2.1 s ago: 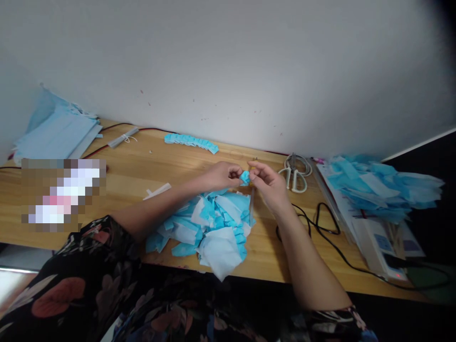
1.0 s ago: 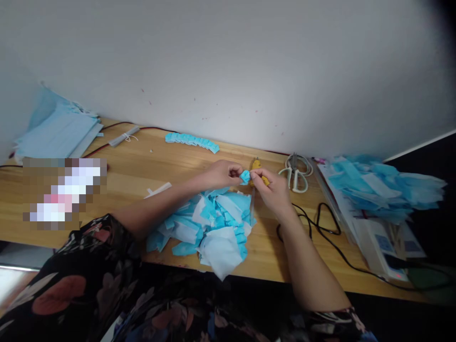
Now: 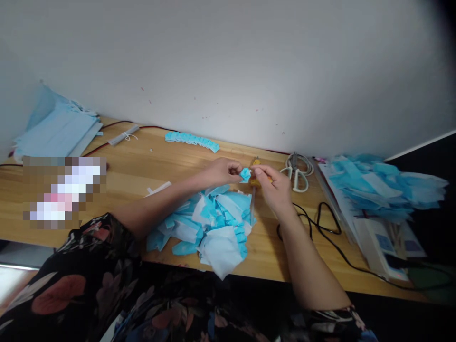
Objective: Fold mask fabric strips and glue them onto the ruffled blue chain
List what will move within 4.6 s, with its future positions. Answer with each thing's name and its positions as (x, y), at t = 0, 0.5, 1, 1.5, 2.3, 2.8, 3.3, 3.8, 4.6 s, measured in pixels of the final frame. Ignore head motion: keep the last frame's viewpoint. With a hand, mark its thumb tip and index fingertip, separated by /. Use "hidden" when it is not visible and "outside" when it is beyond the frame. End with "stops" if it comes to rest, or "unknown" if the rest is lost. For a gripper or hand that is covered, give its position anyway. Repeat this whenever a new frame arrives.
small folded blue fabric piece: (245, 175) (249, 175) (243, 179) (242, 175) (241, 164) (242, 174) (251, 172) (247, 175) (250, 176)
left hand: (242, 178)/(238, 180) (246, 177)/(247, 172) (246, 173)/(243, 175) (243, 167)/(239, 169) (239, 154)/(232, 162) (243, 167)/(238, 172) (250, 171)/(245, 174) (244, 174)/(242, 177) (243, 174)/(242, 178)
right hand: (257, 170)/(250, 170) (256, 171)/(253, 174) (250, 174)/(248, 178) (263, 170)/(259, 176) (254, 170)/(248, 168) (248, 176)/(247, 161) (253, 171)/(254, 159) (254, 171)/(249, 162) (259, 167)/(252, 163)

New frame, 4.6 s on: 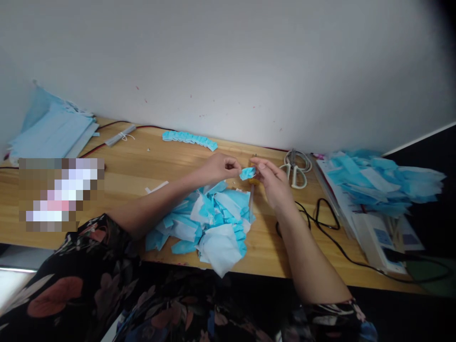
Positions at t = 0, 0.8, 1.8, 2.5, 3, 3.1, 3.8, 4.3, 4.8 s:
small folded blue fabric piece: (248, 174) (247, 172) (245, 168) (244, 167) (245, 164) (245, 164) (245, 155) (217, 154) (241, 153)
left hand: (241, 172)/(240, 175) (240, 170)/(238, 175) (241, 173)/(237, 176) (241, 172)/(235, 175) (242, 169)/(238, 171) (242, 170)/(239, 172) (203, 145)/(209, 143) stops
right hand: (257, 164)/(250, 161) (258, 166)/(253, 158) (260, 162)/(251, 160) (262, 162)/(251, 159) (247, 171)/(245, 169) (247, 171)/(245, 171) (244, 161)/(249, 164) (221, 155)/(223, 157) (266, 181)/(258, 162)

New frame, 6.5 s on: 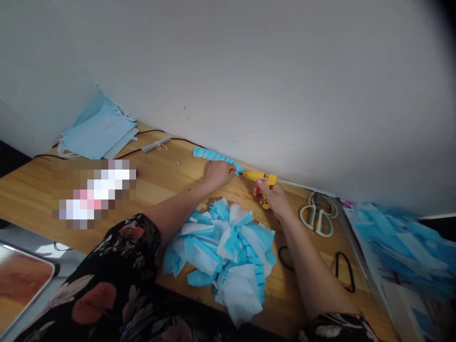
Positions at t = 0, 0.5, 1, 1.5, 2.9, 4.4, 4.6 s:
small folded blue fabric piece: (267, 185) (267, 185) (267, 185) (267, 185) (267, 185) (243, 172) (242, 171)
yellow hot glue gun: (264, 182) (264, 180) (263, 178) (263, 181) (305, 219) hidden hidden
right hand: (256, 180)/(256, 188) (256, 177)/(257, 187) (255, 176)/(258, 185) (255, 180)/(258, 187) (301, 223)/(302, 200) (248, 170)/(247, 171) (248, 169)/(246, 171)

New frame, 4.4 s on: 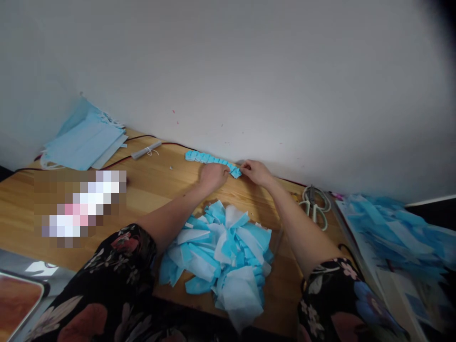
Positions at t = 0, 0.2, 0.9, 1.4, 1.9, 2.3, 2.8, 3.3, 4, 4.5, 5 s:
right hand: (242, 170)/(241, 171) (242, 169)/(240, 171) (240, 170)/(239, 172) (243, 168)/(235, 163) (243, 167)/(236, 164) (245, 169)/(237, 165) (249, 168)/(241, 165) (242, 171)/(235, 167) (248, 173)/(240, 167) (245, 171)/(238, 162) (252, 164)/(244, 159)

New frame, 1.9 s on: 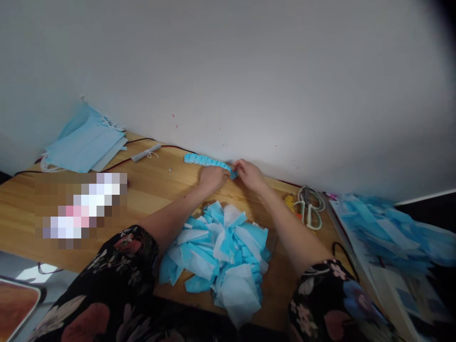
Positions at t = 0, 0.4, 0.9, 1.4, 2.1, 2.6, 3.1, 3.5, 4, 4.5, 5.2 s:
ruffled blue fabric chain: (211, 161) (211, 162) (212, 161) (211, 162) (211, 162) (211, 162) (211, 162) (210, 162) (222, 169) (217, 168) (217, 168)
pile of blue and white mask scraps: (220, 256) (220, 256) (220, 256) (220, 256) (220, 256) (220, 256) (220, 256) (220, 256) (220, 256) (220, 256) (230, 251)
left hand: (226, 174)/(229, 177) (226, 174)/(229, 177) (226, 174)/(230, 176) (225, 174)/(229, 175) (225, 175)/(229, 176) (225, 175)/(229, 177) (226, 174)/(230, 175) (221, 169)/(224, 167) (215, 168)/(218, 170) (227, 120)/(232, 124) (293, 92)/(300, 105)
right hand: (240, 169)/(233, 166) (242, 170)/(235, 167) (245, 170)/(239, 167) (240, 172)/(232, 169) (245, 175)/(237, 169) (242, 172)/(235, 164) (248, 166)/(241, 161) (275, 190)/(278, 183) (296, 199)/(290, 201) (251, 216)/(244, 207) (223, 217)/(215, 224)

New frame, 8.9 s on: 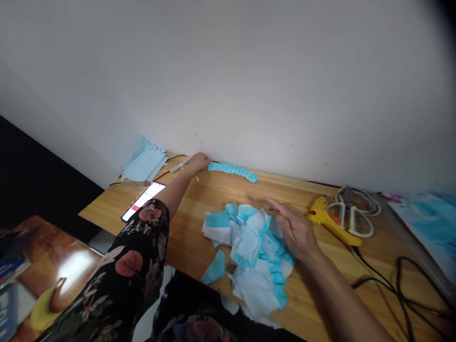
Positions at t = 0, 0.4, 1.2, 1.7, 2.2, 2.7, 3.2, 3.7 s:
ruffled blue fabric chain: (233, 170) (234, 170) (233, 173) (224, 169) stops
tiny white scrap: (197, 179) (197, 179) (197, 179) (197, 179) (192, 174) (186, 169) (186, 159) hidden
left hand: (210, 161)/(208, 166) (213, 164)/(210, 167) (216, 160)/(216, 161) (205, 156)/(207, 158) (198, 178)/(198, 176) (186, 171)/(187, 169) (186, 173)/(185, 172) (190, 172)/(188, 175)

